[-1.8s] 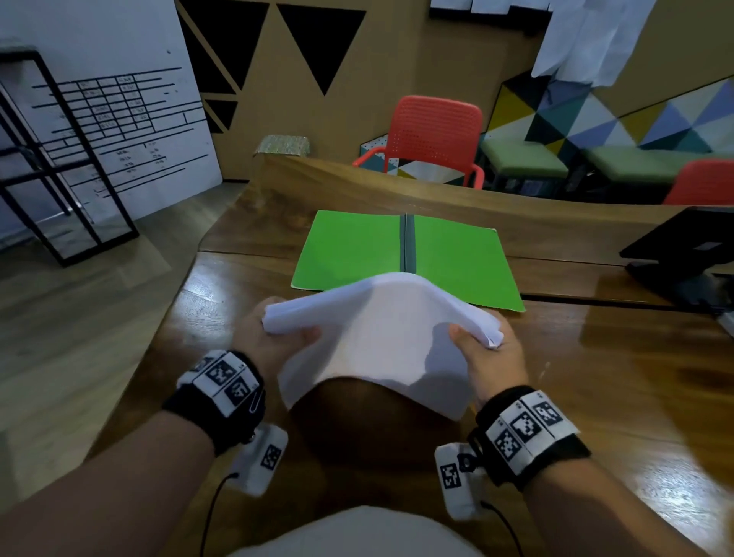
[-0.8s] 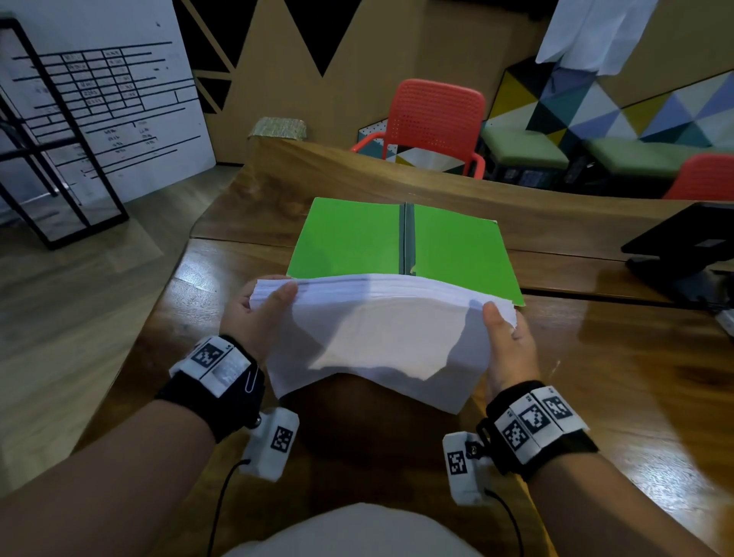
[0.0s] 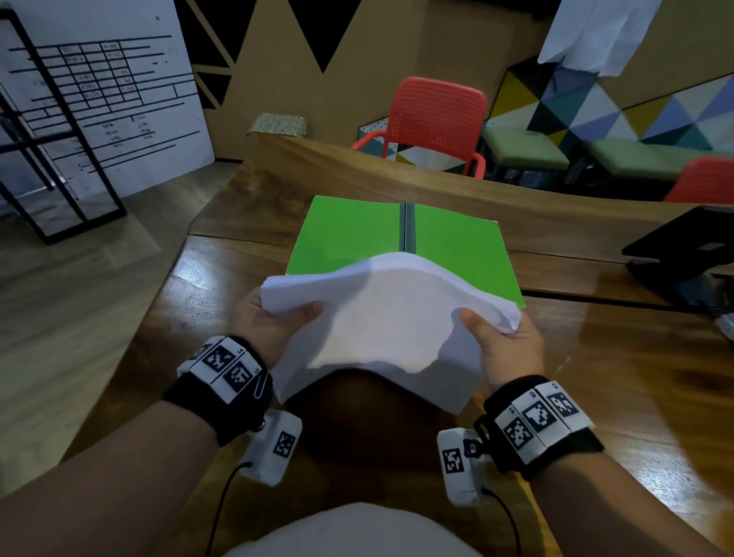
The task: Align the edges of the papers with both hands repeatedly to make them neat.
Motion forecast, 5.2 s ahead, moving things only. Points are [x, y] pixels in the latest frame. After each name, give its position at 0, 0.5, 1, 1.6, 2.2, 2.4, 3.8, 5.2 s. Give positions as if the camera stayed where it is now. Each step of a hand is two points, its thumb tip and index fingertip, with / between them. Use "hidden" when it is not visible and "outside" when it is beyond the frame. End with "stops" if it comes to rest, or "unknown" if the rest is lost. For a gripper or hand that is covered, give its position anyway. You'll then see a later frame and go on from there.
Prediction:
stack of white papers: [387, 322] [379, 333] [383, 323] [398, 332] [406, 295] [400, 315] [400, 314] [408, 316]
left hand: [324, 301]/[319, 294] [287, 279]/[288, 275] [316, 298]/[300, 297] [411, 297]/[400, 214] [357, 250]/[347, 261] [356, 284]/[347, 293] [358, 265]/[349, 254] [386, 311]/[365, 309]
right hand: [453, 309]/[468, 304] [477, 297]/[486, 306] [457, 321]/[466, 307] [405, 270]/[421, 281] [477, 265]/[482, 233] [447, 275]/[473, 266] [454, 264]/[467, 271] [451, 228]/[453, 239]

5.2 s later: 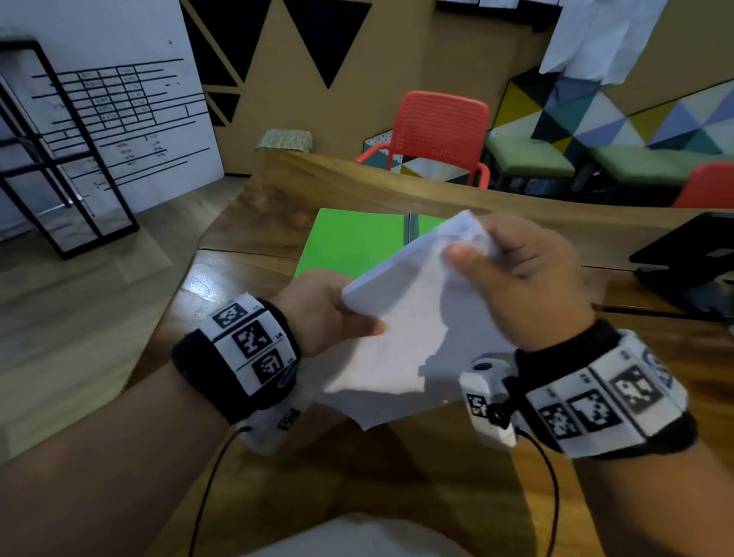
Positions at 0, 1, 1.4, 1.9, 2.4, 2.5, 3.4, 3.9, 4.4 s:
stack of white papers: [407, 327] [390, 343] [392, 348] [387, 346] [408, 338] [406, 333] [396, 325] [395, 312] [395, 297]
left hand: [387, 322]/[366, 321] [294, 302]/[308, 302] [298, 294]/[304, 293] [320, 323]/[310, 317] [407, 306]/[399, 289] [405, 304]/[378, 324] [352, 292]/[344, 278] [350, 262]/[358, 236] [339, 259]/[342, 262]
right hand: [447, 241]/[449, 252] [499, 305]/[497, 319] [494, 291]/[484, 311] [464, 325]/[483, 321] [409, 285]/[414, 286] [409, 285]/[421, 286] [451, 288]/[476, 276] [452, 282]/[480, 266] [451, 284]/[449, 269]

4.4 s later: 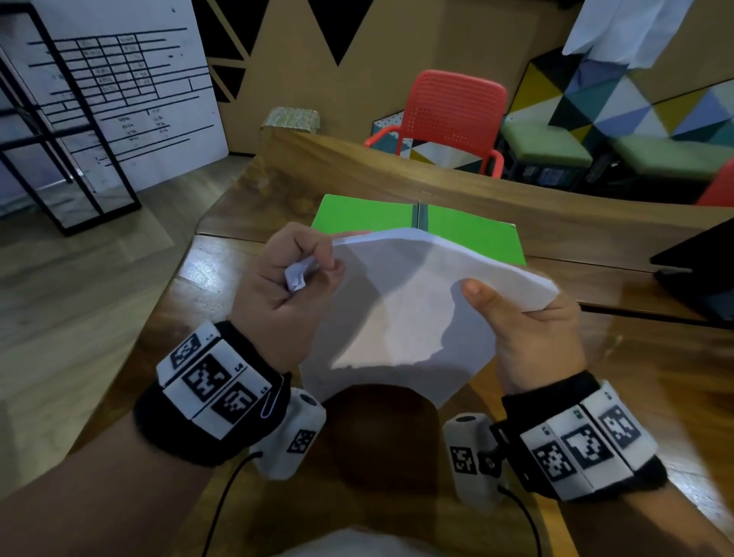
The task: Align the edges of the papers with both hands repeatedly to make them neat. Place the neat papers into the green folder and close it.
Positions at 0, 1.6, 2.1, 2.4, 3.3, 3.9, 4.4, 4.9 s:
stack of white papers: [404, 310] [434, 250] [425, 265] [421, 266] [458, 272] [407, 394] [404, 397] [455, 416]
green folder: [420, 221] [420, 221] [372, 168] [375, 166] [392, 240] outside [321, 554] [399, 454]
left hand: [342, 265]/[345, 270] [322, 236]/[295, 255] [326, 248]/[305, 262] [335, 248]/[309, 258] [340, 242]/[346, 238] [315, 299]/[318, 299] [332, 314]/[333, 320] [422, 318]/[400, 316]
right hand: [470, 298]/[465, 277] [454, 295]/[456, 277] [450, 300]/[451, 284] [445, 301]/[446, 286] [484, 320]/[484, 304] [448, 447]/[446, 418] [448, 453]/[446, 428] [447, 462]/[452, 437]

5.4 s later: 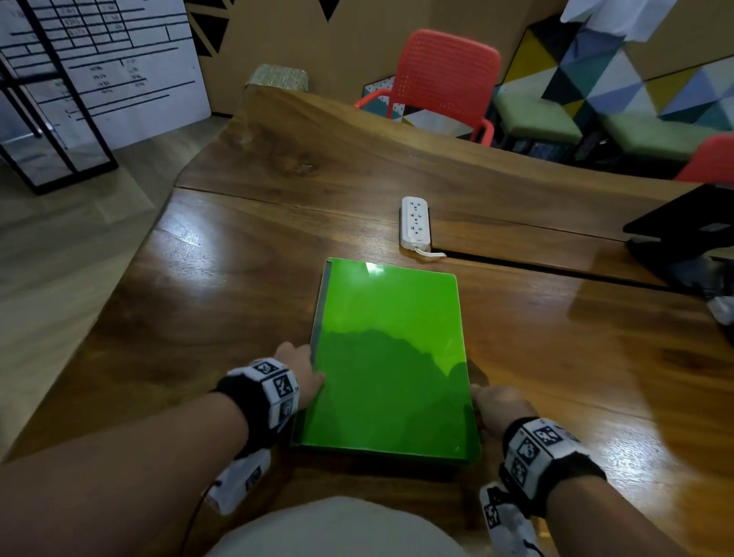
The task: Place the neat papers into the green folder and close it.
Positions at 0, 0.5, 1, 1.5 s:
green folder: [390, 362] [384, 359] [312, 242] [310, 223]
left hand: [326, 371]/[306, 358] [309, 349]/[301, 348] [247, 251]/[241, 251] [255, 224]/[248, 221]
right hand: [471, 388]/[467, 400] [454, 399]/[451, 393] [383, 274]/[377, 269] [364, 243]/[369, 244]

